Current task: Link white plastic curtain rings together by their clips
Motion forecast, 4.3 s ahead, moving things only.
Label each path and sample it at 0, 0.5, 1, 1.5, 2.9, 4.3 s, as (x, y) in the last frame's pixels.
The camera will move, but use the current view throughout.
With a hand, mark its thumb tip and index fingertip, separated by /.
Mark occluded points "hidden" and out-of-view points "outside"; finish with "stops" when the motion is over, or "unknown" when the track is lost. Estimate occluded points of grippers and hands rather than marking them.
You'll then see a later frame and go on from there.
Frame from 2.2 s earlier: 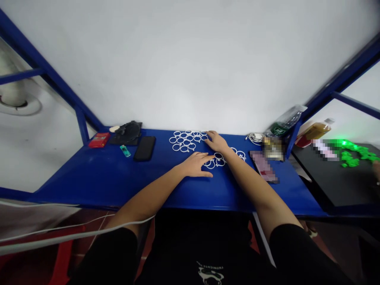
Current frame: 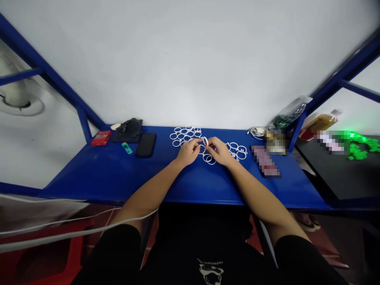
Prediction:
white plastic curtain ring: (205, 142) (201, 145) (202, 150) (204, 148) (202, 146) hidden
left hand: (199, 146)/(202, 142) (199, 143)/(202, 146) (201, 146)/(201, 148) (204, 149)/(202, 150) (204, 148)/(202, 139) (195, 148)/(194, 147)

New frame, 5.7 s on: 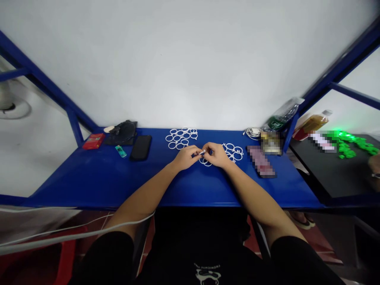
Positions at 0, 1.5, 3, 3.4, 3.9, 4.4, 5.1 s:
white plastic curtain ring: (180, 146) (180, 146) (180, 146) (189, 147) (198, 147) (202, 151) (202, 151)
left hand: (201, 153)/(202, 152) (200, 150)/(200, 152) (180, 146)/(181, 144) (190, 148)/(189, 149) (197, 148)/(197, 149) (200, 152)/(200, 152) (200, 152)/(199, 153)
right hand: (205, 153)/(203, 152) (204, 151)/(198, 148) (212, 146)/(208, 146) (201, 154)/(198, 149) (201, 150)/(199, 144) (203, 152)/(200, 151) (204, 153)/(200, 152)

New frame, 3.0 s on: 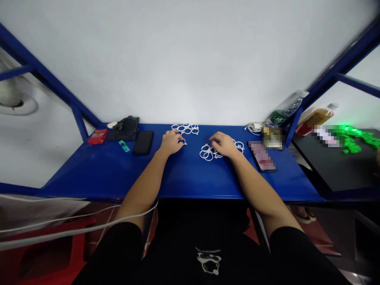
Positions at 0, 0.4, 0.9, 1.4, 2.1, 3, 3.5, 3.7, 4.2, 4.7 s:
white plastic curtain ring: (182, 142) (190, 142) (200, 143) (203, 146) (203, 146) hidden hidden hidden hidden hidden
white plastic curtain ring: (174, 140) (174, 140) (174, 140) (174, 140) (174, 140) (178, 139) (201, 147) stops
left hand: (182, 142)/(183, 141) (191, 144)/(191, 145) (198, 143)/(198, 144) (201, 147)/(201, 148) (201, 147)/(200, 149) (183, 140)/(178, 138) (200, 146)/(201, 147) (200, 147)/(201, 148) (203, 150)/(201, 151) (196, 143)/(197, 140)
right hand: (213, 142)/(209, 141) (202, 150)/(200, 144) (203, 146)/(200, 140) (204, 147)/(202, 146) (205, 149)/(202, 147) (211, 142)/(205, 143) (204, 146)/(199, 144) (203, 148)/(199, 146) (206, 149)/(203, 152) (210, 145)/(203, 145)

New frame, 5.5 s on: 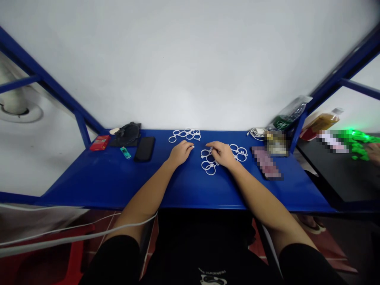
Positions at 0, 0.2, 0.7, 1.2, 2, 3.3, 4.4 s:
white plastic curtain ring: (191, 146) (199, 149) (208, 153) (204, 150) (204, 153) hidden hidden
white plastic curtain ring: (172, 139) (172, 139) (172, 139) (172, 139) (172, 139) (202, 146) (203, 151)
left hand: (192, 147)/(194, 145) (200, 151)/(202, 151) (208, 157)/(206, 153) (202, 152)/(201, 154) (205, 155)/(203, 156) (200, 150)/(200, 151) (203, 150)/(199, 154)
right hand: (214, 149)/(205, 146) (211, 149)/(204, 146) (209, 151)/(203, 147) (205, 153)/(200, 149) (208, 156)/(207, 156) (209, 149)/(203, 141) (206, 153)/(202, 152)

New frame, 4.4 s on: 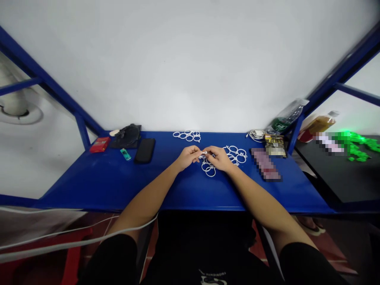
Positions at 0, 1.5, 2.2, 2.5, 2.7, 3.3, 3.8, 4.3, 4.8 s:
white plastic curtain ring: (189, 139) (205, 150) (208, 157) (211, 156) hidden hidden hidden hidden hidden
white plastic curtain ring: (197, 139) (197, 139) (197, 139) (197, 139) (197, 138) (194, 143) (194, 140) (203, 149) (203, 152)
left hand: (203, 152)/(199, 155) (203, 152)/(206, 151) (207, 157)/(208, 157) (200, 148)/(201, 145) (197, 144)/(199, 139) (195, 146)/(194, 145) (195, 143)/(196, 140) (202, 149)/(205, 146) (200, 151)/(206, 150)
right hand: (206, 154)/(202, 154) (206, 153)/(201, 148) (212, 153)/(207, 156) (215, 150)/(207, 148) (212, 153)/(207, 155) (212, 151)/(207, 150) (211, 151)/(205, 143) (207, 152)/(202, 143) (205, 152)/(201, 150)

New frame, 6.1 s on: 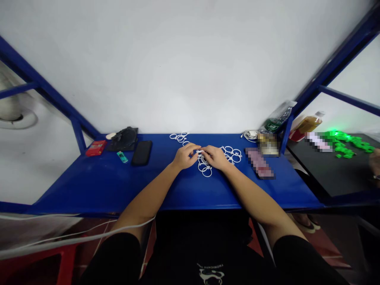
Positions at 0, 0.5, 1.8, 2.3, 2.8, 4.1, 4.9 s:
white plastic curtain ring: (186, 144) (187, 146) (200, 153) (199, 153) hidden hidden hidden
white plastic curtain ring: (180, 139) (180, 139) (180, 139) (180, 139) (182, 139) (201, 150) hidden
left hand: (196, 153)/(200, 149) (189, 150)/(189, 149) (198, 154)/(200, 151) (194, 154)/(197, 154) (189, 146)/(190, 138) (198, 150)/(201, 150) (189, 146)/(189, 139)
right hand: (203, 152)/(198, 150) (210, 149)/(203, 145) (202, 153)/(199, 152) (200, 155)/(199, 154) (204, 151)/(205, 147) (202, 152)/(200, 151) (210, 151)/(202, 148)

